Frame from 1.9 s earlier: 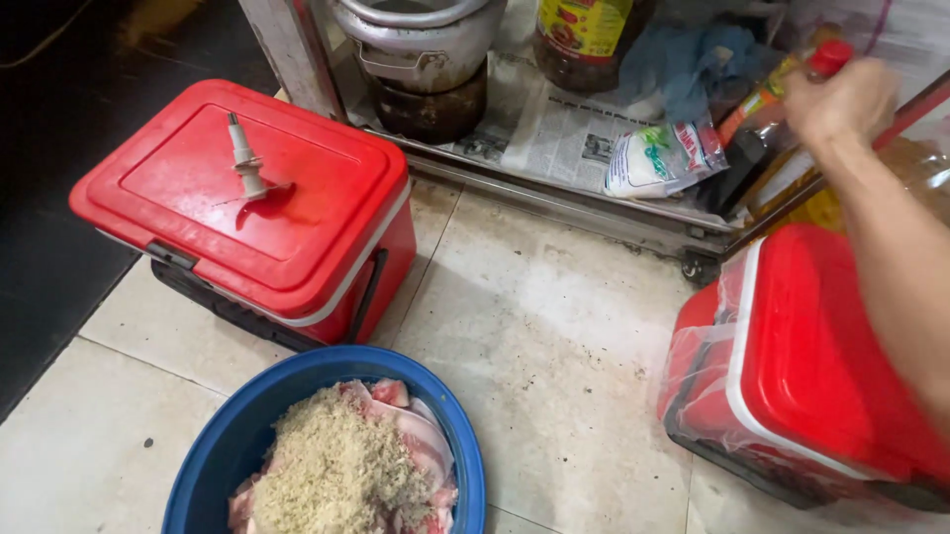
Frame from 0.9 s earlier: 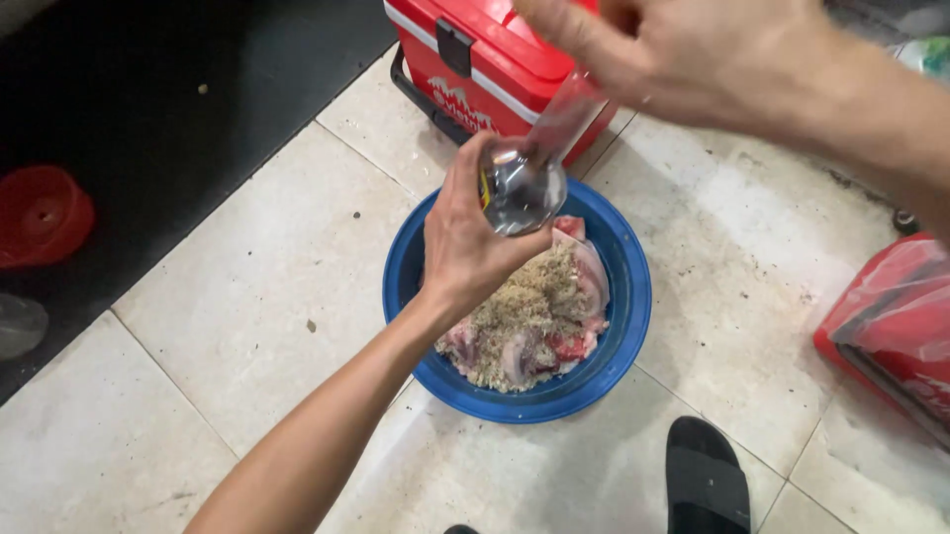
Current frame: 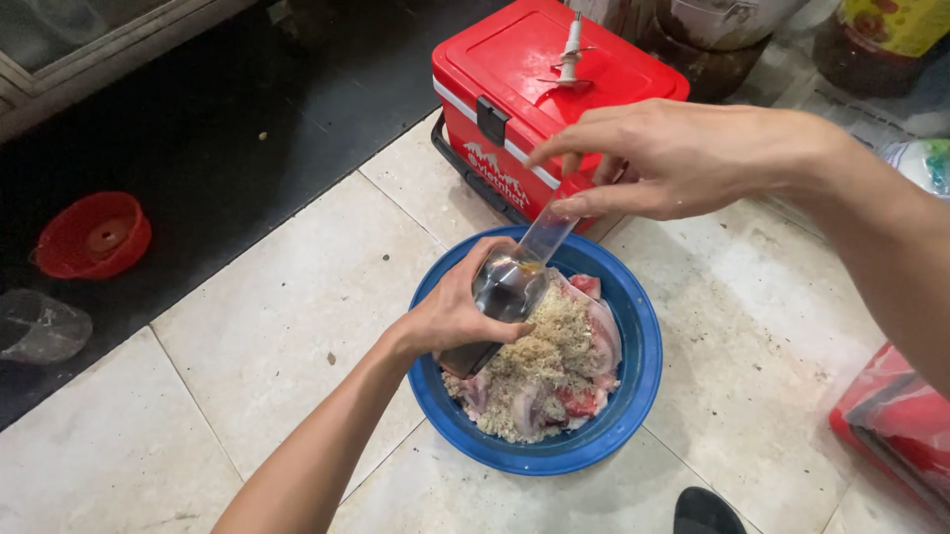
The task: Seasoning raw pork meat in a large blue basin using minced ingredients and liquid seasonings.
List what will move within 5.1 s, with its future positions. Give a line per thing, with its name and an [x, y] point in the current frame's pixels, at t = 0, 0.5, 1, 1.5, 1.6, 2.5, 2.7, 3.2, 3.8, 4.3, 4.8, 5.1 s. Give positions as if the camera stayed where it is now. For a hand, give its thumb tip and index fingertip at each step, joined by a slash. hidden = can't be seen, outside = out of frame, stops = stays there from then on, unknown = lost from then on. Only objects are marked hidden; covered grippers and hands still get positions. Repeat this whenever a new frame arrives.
fish sauce bottle: [500, 294] [489, 288] [479, 273] [480, 247] [487, 234] [708, 353] [688, 358] [647, 333] [744, 312] [744, 391] [701, 368] [744, 357]
red bottle cap: [574, 187] [559, 179] [570, 151] [601, 118] [591, 112] stops
left hand: [526, 334]/[521, 251] [507, 328]/[510, 247] [502, 310]/[498, 230] [514, 283]/[480, 197] [523, 277]/[484, 190] [369, 234]/[383, 233] [373, 242]/[386, 242] [390, 246]/[400, 247] [395, 246]/[405, 248] [401, 244]/[410, 247] stops
right hand: [560, 208]/[554, 183] [578, 207]/[536, 178] [584, 170]/[550, 147] [586, 149]/[588, 107] [581, 193]/[568, 128] [735, 409]/[730, 318] [717, 414]/[700, 325] [680, 387]/[666, 307] [774, 378]/[779, 291] [773, 453]/[767, 358] [739, 432]/[730, 336] [768, 425]/[765, 329]

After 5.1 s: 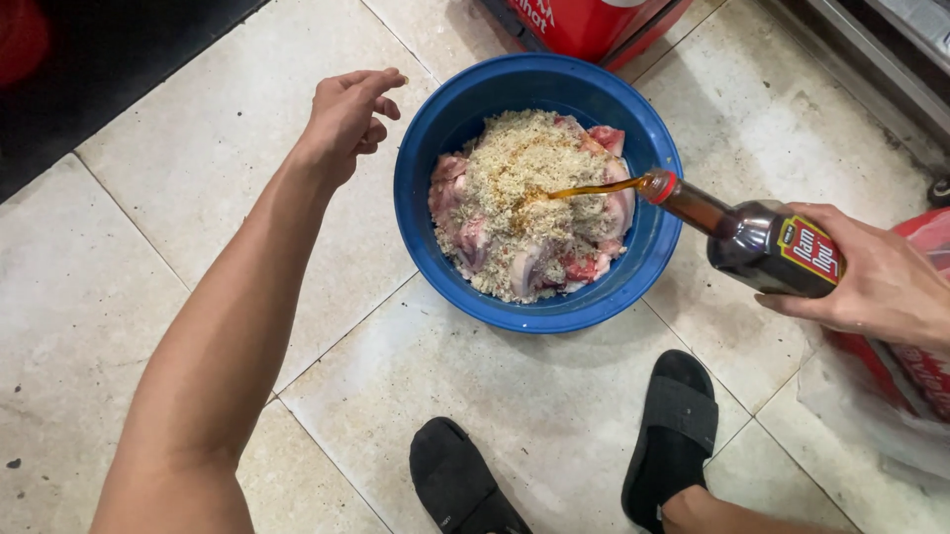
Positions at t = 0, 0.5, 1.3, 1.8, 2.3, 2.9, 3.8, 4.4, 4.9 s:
fish sauce bottle: [754, 242] [804, 220] [703, 204] [716, 215] [723, 206] [737, 142] [790, 77] outside outside
left hand: [393, 73]/[404, 84] [503, 26]/[517, 34] [416, 52]/[433, 64] [429, 57]/[442, 71] outside outside outside outside outside
right hand: [763, 308]/[784, 214] [766, 288]/[794, 197] [714, 263]/[714, 172] [743, 269]/[738, 184] [712, 266]/[714, 182] [710, 214]/[707, 122] [751, 150]/[766, 44] [932, 81]/[875, 11] outside

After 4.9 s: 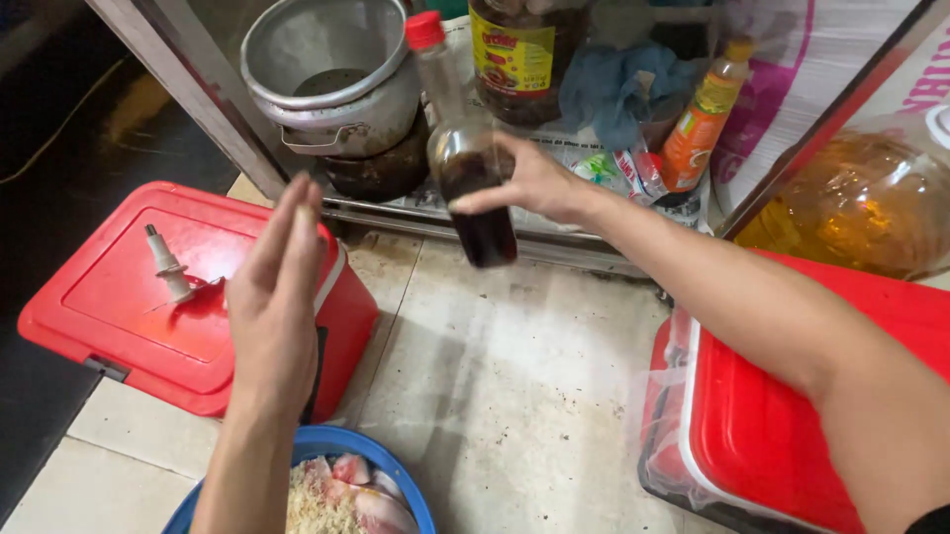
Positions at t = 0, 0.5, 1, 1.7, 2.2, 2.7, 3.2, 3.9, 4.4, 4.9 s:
fish sauce bottle: [468, 171] [519, 126] [532, 128] stops
red bottle cap: [425, 30] [491, 27] [531, 25] [531, 25] [531, 25] [531, 25] hidden hidden hidden hidden
clear plastic cup of red powder: [658, 116] [658, 116] [658, 116] [658, 116] [635, 130] [557, 105] [390, 432] [389, 483] [335, 502] [307, 525]
clear plastic cup lid: hidden hidden hidden hidden hidden [555, 54] [369, 421] [366, 400] [302, 441] [268, 463]
white plastic spoon: hidden hidden hidden hidden hidden hidden hidden [391, 481] [327, 498] [301, 518]
crumpled blue plastic bag: [620, 89] [620, 89] [620, 89] [560, 60] [533, 73] [533, 73] hidden hidden hidden hidden
left hand: [313, 228]/[300, 181] [355, 376]/[362, 342] [346, 383]/[354, 351] [355, 396]/[361, 365] [363, 387]/[371, 362] [409, 366]/[394, 329] [448, 435]/[341, 402] outside/[359, 449] outside/[283, 463] [358, 531]/[245, 501]
right hand: [463, 214]/[452, 163] [509, 111]/[544, 81] [605, 98]/[635, 79] [567, 70]/[562, 64] [593, 133]/[616, 129] [539, 107]/[546, 34] [359, 468]/[311, 391] [349, 379]/[351, 398] [362, 488]/[336, 468] [312, 529]/[311, 505]

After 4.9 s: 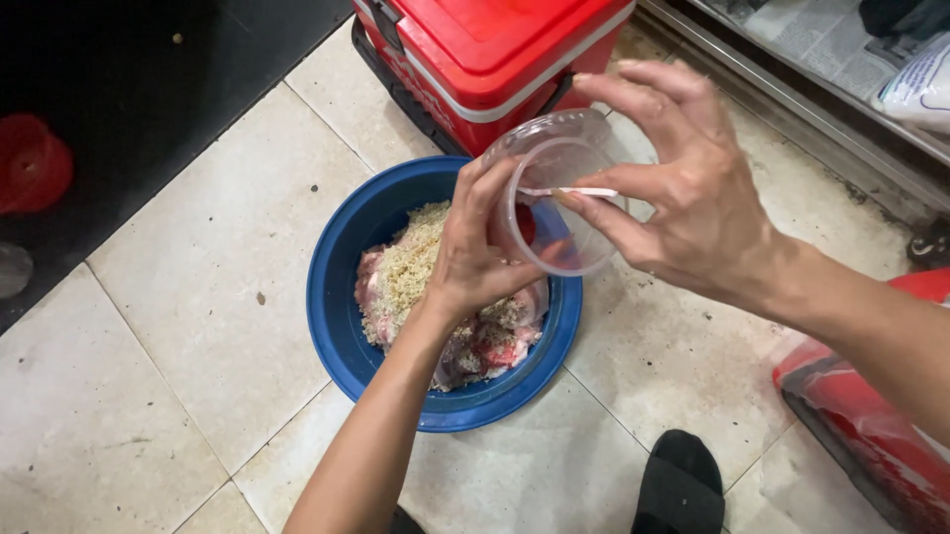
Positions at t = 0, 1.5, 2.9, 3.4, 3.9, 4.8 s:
clear plastic cup of red powder: [552, 211] [446, 226] [246, 192] [235, 208] [246, 216] [210, 256]
clear plastic cup lid: [537, 144] [432, 160] [202, 157] [194, 178] hidden hidden
white plastic spoon: [572, 191] [512, 180] [461, 242] [530, 214] [559, 211] [397, 279]
left hand: [565, 253]/[519, 159] [465, 268]/[409, 182] [340, 194]/[227, 161] [327, 193]/[219, 167] [333, 193]/[236, 173] [285, 199]/[237, 195]
right hand: [576, 205]/[585, 185] [544, 168]/[545, 162] [489, 235]/[491, 237] [554, 202]/[563, 200] [583, 202]/[594, 202] [413, 273]/[437, 266]

